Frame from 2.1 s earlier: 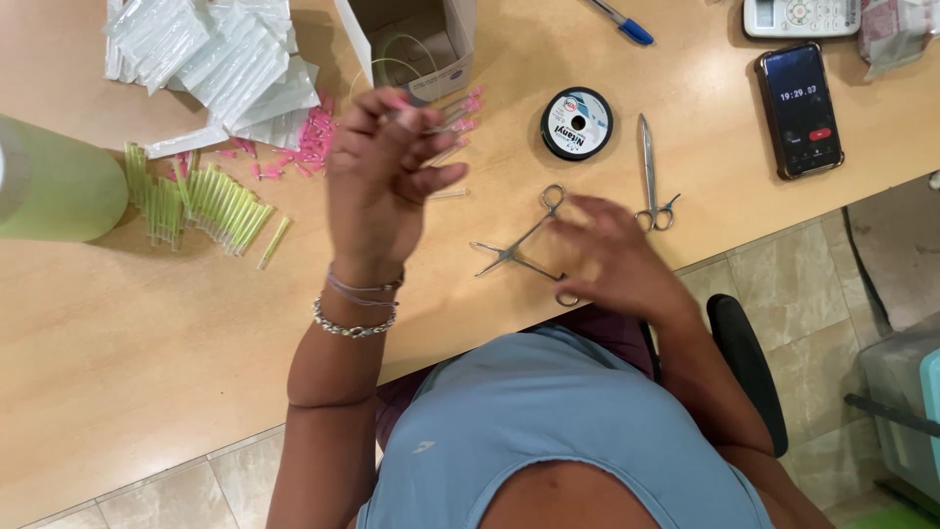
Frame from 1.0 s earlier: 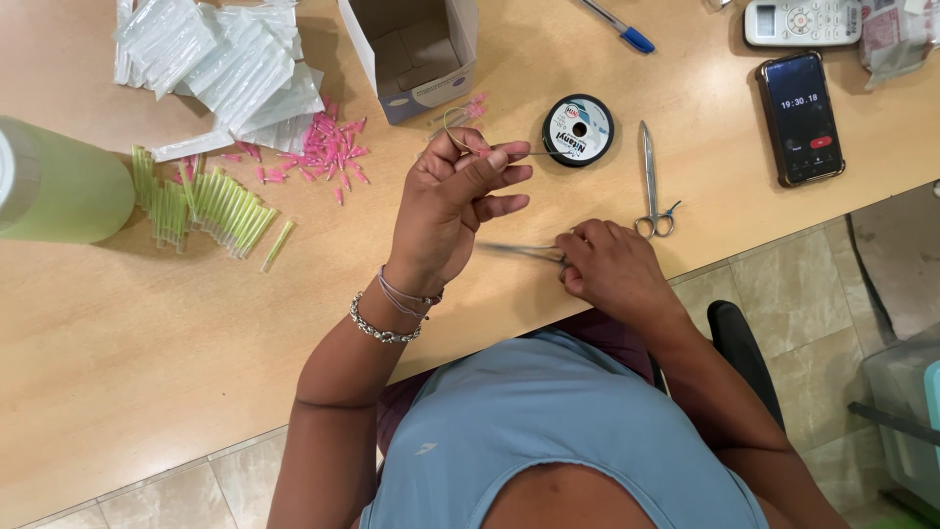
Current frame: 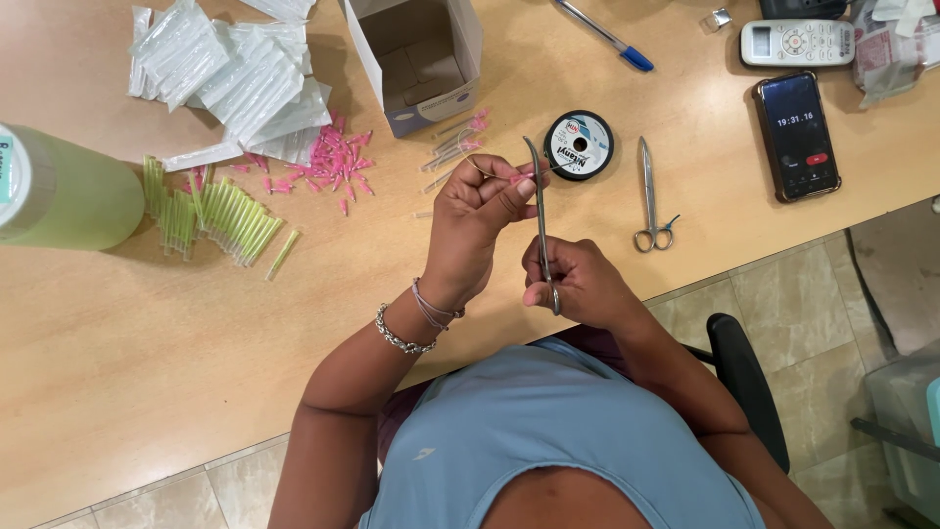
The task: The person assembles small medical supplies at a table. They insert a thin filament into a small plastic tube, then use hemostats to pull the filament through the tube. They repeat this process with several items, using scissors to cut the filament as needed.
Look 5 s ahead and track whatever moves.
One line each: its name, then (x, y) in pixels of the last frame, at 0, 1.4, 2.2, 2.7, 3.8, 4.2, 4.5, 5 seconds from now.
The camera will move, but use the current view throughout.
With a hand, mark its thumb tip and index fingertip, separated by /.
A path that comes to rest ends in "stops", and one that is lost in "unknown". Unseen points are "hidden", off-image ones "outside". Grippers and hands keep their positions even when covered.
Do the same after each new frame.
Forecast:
steel hemostat forceps: (542, 228) (545, 227) (561, 235) (544, 229) (512, 284) (509, 273) stops
thin yellow filament with needle tip: (482, 169) (484, 171) (509, 150) (460, 145) (451, 132) (497, 145) (523, 169) (643, 155)
pink needle hub: (520, 176) (528, 174) (541, 194) (537, 190) (505, 156) (538, 181) (563, 207) (544, 207)
left hand: (531, 180)/(512, 175) (523, 175)/(529, 177) (536, 191)/(546, 190) (533, 194)/(536, 190) (499, 156)/(507, 150) (530, 181)/(535, 177) (558, 205)/(559, 206) (538, 206)/(542, 210)
right hand: (516, 298)/(533, 282) (520, 282)/(543, 280) (583, 309)/(574, 313) (511, 272)/(549, 270) (551, 304)/(542, 268) (557, 233)/(564, 218) (575, 212)/(579, 202) (643, 170)/(645, 174)

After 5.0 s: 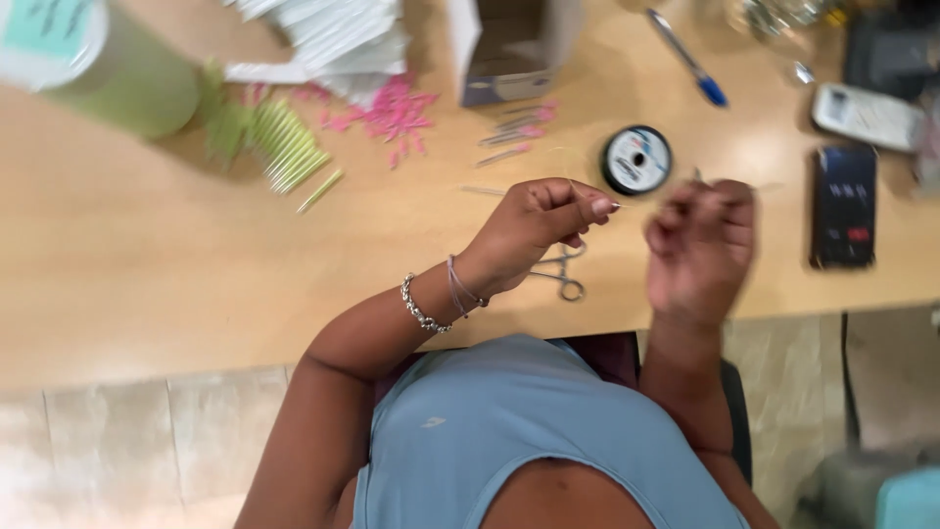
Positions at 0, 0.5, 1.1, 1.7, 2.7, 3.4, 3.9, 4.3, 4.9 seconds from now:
thin yellow filament with needle tip: (720, 182) hidden hidden (585, 183) (608, 209) stops
pink needle hub: (613, 207) (489, 181) (386, 160) hidden hidden hidden hidden hidden hidden
left hand: (609, 205)/(607, 210) (251, 167)/(256, 156) (379, 165)/(377, 165) (539, 235)/(537, 234) (575, 245)/(580, 234) (582, 247)/(585, 235) stops
right hand: (716, 197)/(715, 202) (838, 181)/(845, 177) (649, 175)/(657, 176) (560, 230)/(565, 225) (616, 205)/(610, 211) (612, 207)/(610, 215) (616, 209)/(613, 214) (612, 209)/(610, 219) (610, 216)/(606, 225)

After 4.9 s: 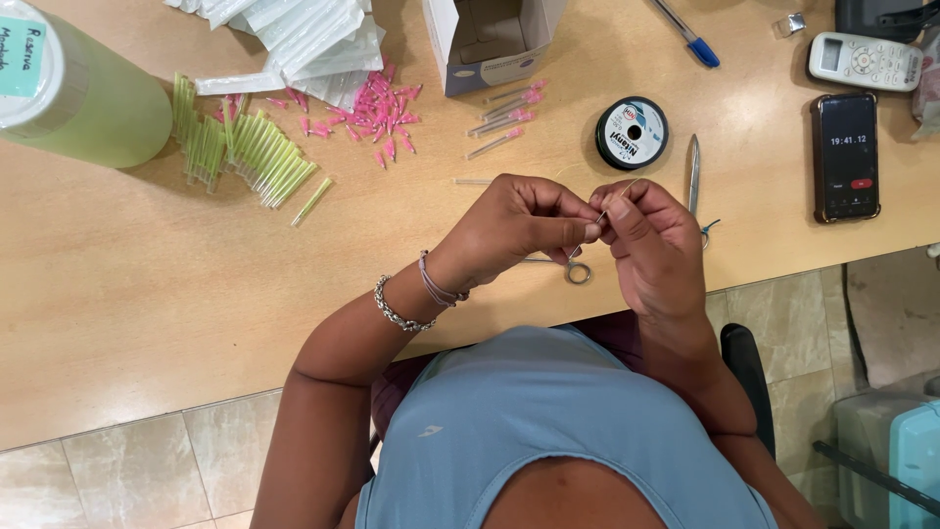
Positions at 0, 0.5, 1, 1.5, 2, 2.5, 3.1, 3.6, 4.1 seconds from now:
thin yellow filament with needle tip: (620, 194) (617, 189) (623, 188) (618, 177) (624, 187) (625, 180) (634, 206) (636, 208) (595, 152)
left hand: (595, 233)/(598, 220) (592, 231)/(594, 220) (592, 236)/(595, 225) (594, 236)/(597, 225) (594, 239)/(597, 228) (593, 238)/(597, 227) (594, 243)/(598, 231) (594, 243)/(599, 232) (578, 177)/(577, 173)
right hand: (617, 199)/(613, 209) (615, 199)/(614, 205) (618, 193)/(614, 197) (612, 202)/(612, 201) (616, 199)/(615, 205) (618, 206)/(615, 207) (615, 210)/(614, 217) (614, 211)/(613, 218) (571, 273)/(563, 248)

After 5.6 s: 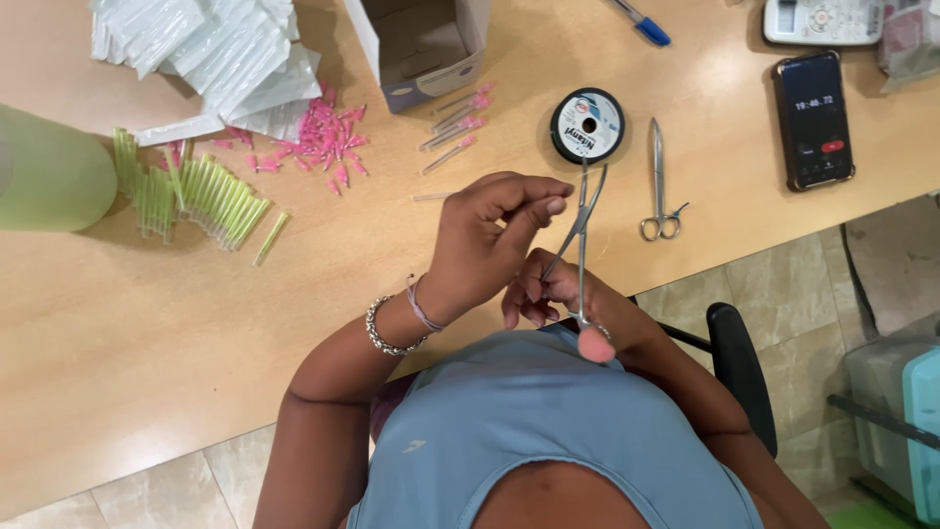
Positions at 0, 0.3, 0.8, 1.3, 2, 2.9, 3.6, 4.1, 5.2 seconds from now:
steel hemostat forceps: (577, 244) (579, 239) (555, 257) (566, 228) (562, 227) (560, 231) (565, 230) (563, 232) (554, 290)
thin yellow filament with needle tip: (582, 176) (584, 189) (556, 134) (568, 177) (565, 185) (561, 191) (564, 192) (564, 193) (495, 137)
left hand: (559, 197)/(566, 186) (560, 203)/(570, 194) (526, 168)/(531, 161) (549, 195)/(551, 184) (545, 197)/(553, 188) (538, 204)/(544, 201) (539, 209)/(544, 212) (543, 209)/(546, 214) (491, 167)/(493, 150)
right hand: (611, 357)/(528, 300) (621, 356)/(532, 300) (599, 369)/(518, 313) (643, 345)/(534, 306) (623, 345)/(550, 308) (605, 345)/(546, 309) (620, 339)/(548, 307) (625, 348)/(543, 312) (554, 344)/(554, 280)

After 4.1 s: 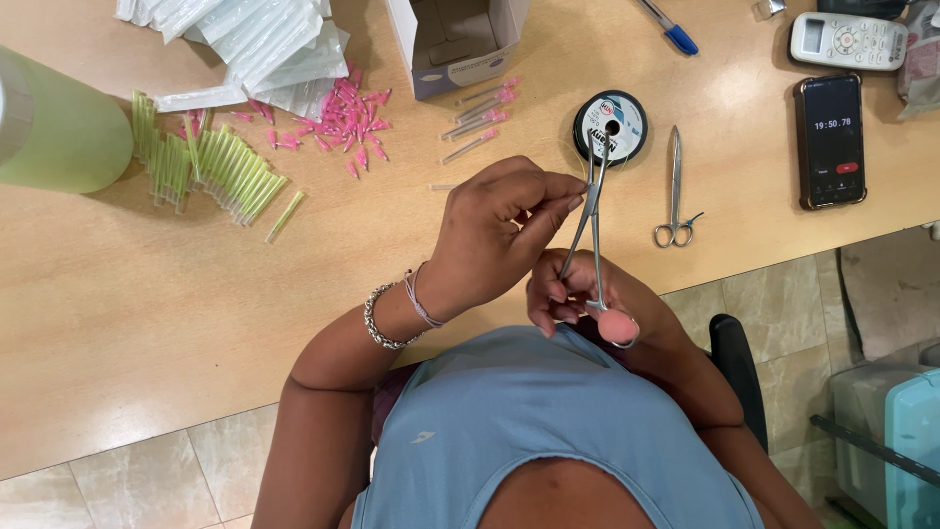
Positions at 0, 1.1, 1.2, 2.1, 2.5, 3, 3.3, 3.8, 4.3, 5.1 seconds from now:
steel hemostat forceps: (589, 222) (566, 284) (533, 281) (526, 270) (526, 270) (526, 270) (526, 270) (517, 263) (523, 263) (576, 203)
thin yellow filament with needle tip: (596, 181) (532, 119) (526, 113) (613, 182) (629, 182) (624, 183) (617, 177) (594, 163) (588, 155) (601, 166)
left hand: (574, 195)/(575, 201) (525, 149)/(529, 132) (519, 143)/(521, 129) (595, 238)/(595, 225) (595, 234)/(597, 224) (597, 234)/(599, 224) (597, 223)/(597, 213) (581, 195)/(585, 187) (568, 179)/(575, 169) (560, 179)/(571, 184)
right hand: (643, 341)/(558, 303) (562, 338)/(565, 274) (565, 318)/(561, 266) (612, 198)/(603, 193) (618, 196)/(617, 201) (616, 196)/(617, 207) (620, 185)/(604, 184) (551, 273)/(521, 248) (564, 277)/(565, 263) (618, 321)/(534, 257)

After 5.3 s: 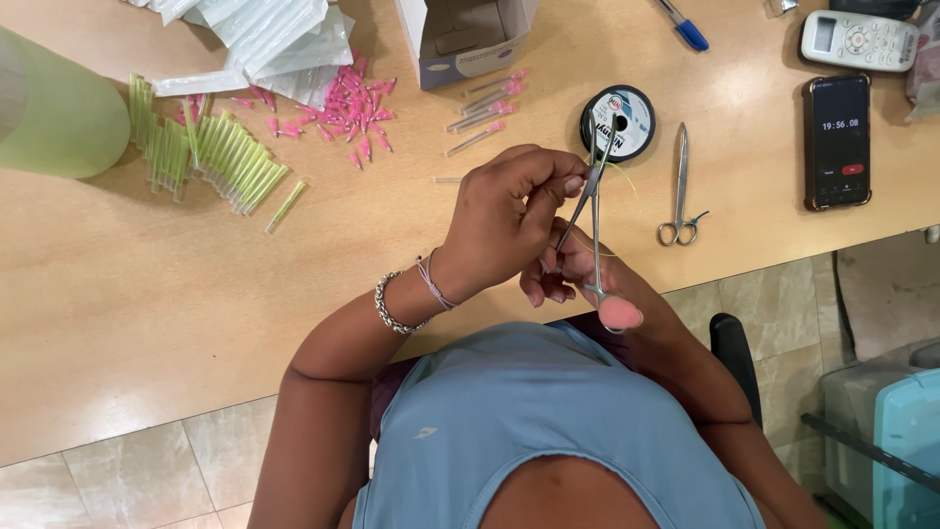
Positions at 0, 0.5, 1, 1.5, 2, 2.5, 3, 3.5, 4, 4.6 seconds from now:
steel hemostat forceps: (589, 204) (591, 206) (588, 210) (589, 212) (598, 217) (763, 157) (765, 156) (770, 155) (747, 155) (531, 253)
thin yellow filament with needle tip: (613, 166) (615, 169) (618, 171) (619, 173) (616, 179) (605, 191) (607, 195) (606, 197) (605, 203) (497, 61)
left hand: (570, 174)/(581, 179) (573, 176)/(580, 179) (571, 180)/(572, 186) (572, 180)/(571, 191) (580, 187)/(580, 190) (586, 208)/(589, 198) (588, 216)/(594, 206) (590, 217)/(592, 205) (593, 219)/(593, 210) (509, 93)/(506, 92)
right hand: (643, 329)/(546, 267) (655, 317)/(554, 278) (627, 327)/(545, 286) (625, 325)/(559, 293) (589, 289)/(536, 268) (625, 178)/(679, 171) (618, 179)/(673, 173) (622, 175)/(677, 164) (612, 189)/(664, 169) (577, 292)/(557, 229)

